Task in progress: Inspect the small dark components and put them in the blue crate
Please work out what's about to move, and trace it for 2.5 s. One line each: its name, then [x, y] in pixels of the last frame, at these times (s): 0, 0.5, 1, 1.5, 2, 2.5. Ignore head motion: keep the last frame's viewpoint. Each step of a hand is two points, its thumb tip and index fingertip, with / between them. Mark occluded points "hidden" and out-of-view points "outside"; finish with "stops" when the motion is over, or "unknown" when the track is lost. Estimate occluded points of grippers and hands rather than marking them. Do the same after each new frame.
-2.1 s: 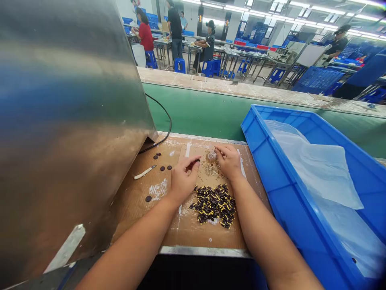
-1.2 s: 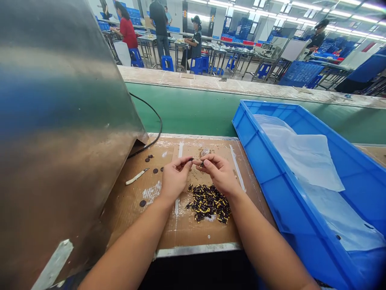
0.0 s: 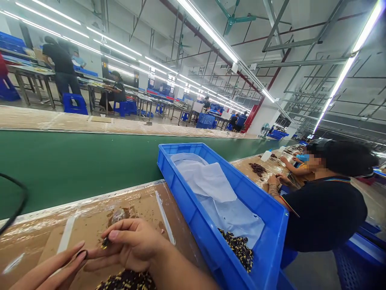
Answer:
small dark disc: hidden [74, 256] [59, 264] [65, 260] [76, 254] [76, 251]
small black and yellow component: [106, 242] [91, 248] [75, 260] [75, 259] [81, 255] [80, 252]
right hand: [114, 236]/[107, 236] [95, 242]/[96, 239] [80, 267]/[76, 259] [80, 266]/[76, 257] [83, 262]/[78, 255] [86, 261]/[79, 253]

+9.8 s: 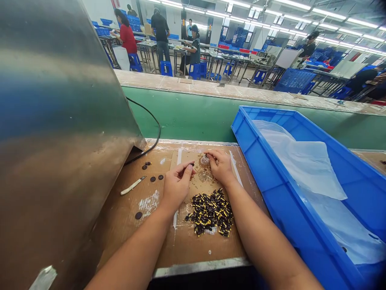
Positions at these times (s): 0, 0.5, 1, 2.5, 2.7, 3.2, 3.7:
small black and yellow component: [206, 155] [210, 155] [208, 164] [195, 170] stops
left hand: [193, 165]/[195, 162] [193, 164]/[193, 163] [198, 171]/[193, 163] [189, 169]/[188, 166] [189, 169]/[188, 166] [192, 170]/[189, 168] [192, 172]/[190, 165]
right hand: [209, 154]/[203, 153] [213, 154]/[209, 152] [211, 162]/[207, 162] [198, 176]/[195, 169] [197, 176]/[195, 169] [199, 175]/[195, 170] [200, 174]/[195, 168]

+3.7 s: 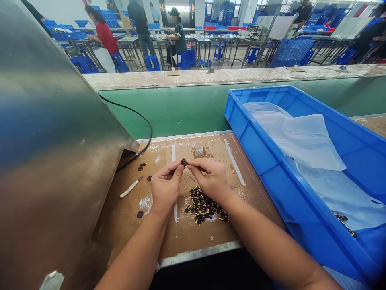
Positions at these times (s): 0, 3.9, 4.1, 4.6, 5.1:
left hand: [183, 167]/[181, 160] [169, 254]/[178, 264] [181, 174]/[186, 167] [182, 160]/[185, 155] [183, 158]/[184, 156]
right hand: [190, 167]/[184, 163] [205, 144]/[204, 143] [207, 145]/[205, 144] [202, 144]/[198, 143] [201, 145]/[197, 143]

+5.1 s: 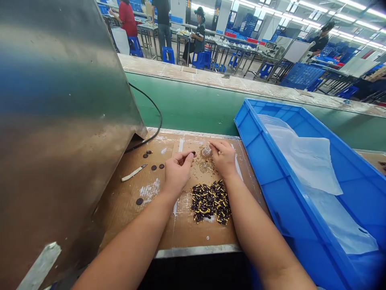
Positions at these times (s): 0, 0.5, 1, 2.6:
small black and yellow component: [210, 144] [211, 152] [205, 158] [197, 159]
right hand: [212, 145]/[208, 142] [214, 148]/[212, 147] [207, 155]/[205, 155] [201, 163]/[197, 156]

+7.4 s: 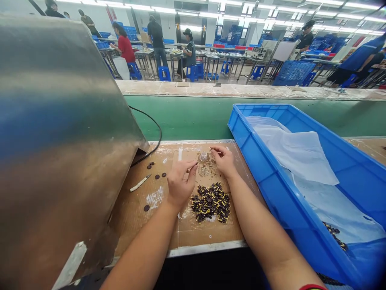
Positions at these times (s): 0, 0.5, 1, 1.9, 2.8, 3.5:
small black and yellow component: [211, 149] [206, 151] [206, 151] [203, 162] stops
left hand: [196, 166]/[198, 163] [194, 164]/[194, 160] [194, 163]/[193, 159] [197, 164]/[195, 162] [198, 169]/[198, 164] [190, 161]/[190, 161]
right hand: [213, 150]/[210, 148] [207, 151]/[205, 150] [207, 151]/[204, 151] [205, 159]/[205, 159] stops

